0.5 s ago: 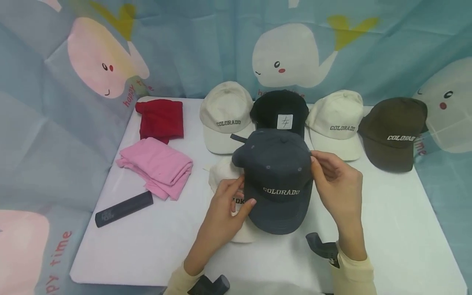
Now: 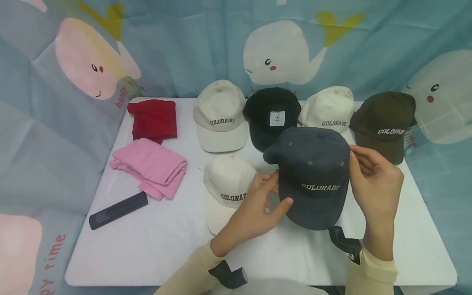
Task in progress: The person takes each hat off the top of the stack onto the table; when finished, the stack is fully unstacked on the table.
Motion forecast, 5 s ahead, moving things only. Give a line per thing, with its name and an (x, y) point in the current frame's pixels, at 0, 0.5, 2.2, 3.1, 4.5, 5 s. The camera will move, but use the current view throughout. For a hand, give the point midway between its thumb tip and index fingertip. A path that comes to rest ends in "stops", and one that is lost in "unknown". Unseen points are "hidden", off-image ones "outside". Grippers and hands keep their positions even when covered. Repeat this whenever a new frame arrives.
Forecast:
dark blue COLORADO cap: (313, 175) (345, 178) (377, 190) (370, 193) stops
left hand: (284, 184) (317, 188) (363, 207) (365, 210) (201, 210) (203, 212)
right hand: (349, 149) (378, 155) (404, 169) (409, 160) (251, 173) (250, 178)

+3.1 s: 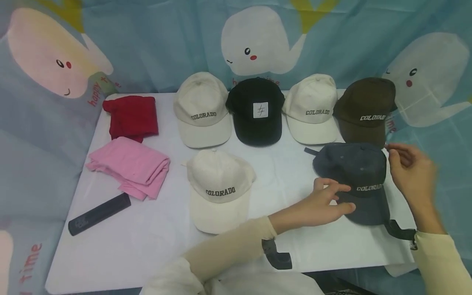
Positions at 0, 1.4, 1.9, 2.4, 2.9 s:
left hand: (348, 199) (185, 209) (187, 211) (192, 201) unknown
right hand: (389, 147) (235, 169) (234, 173) (240, 173) unknown

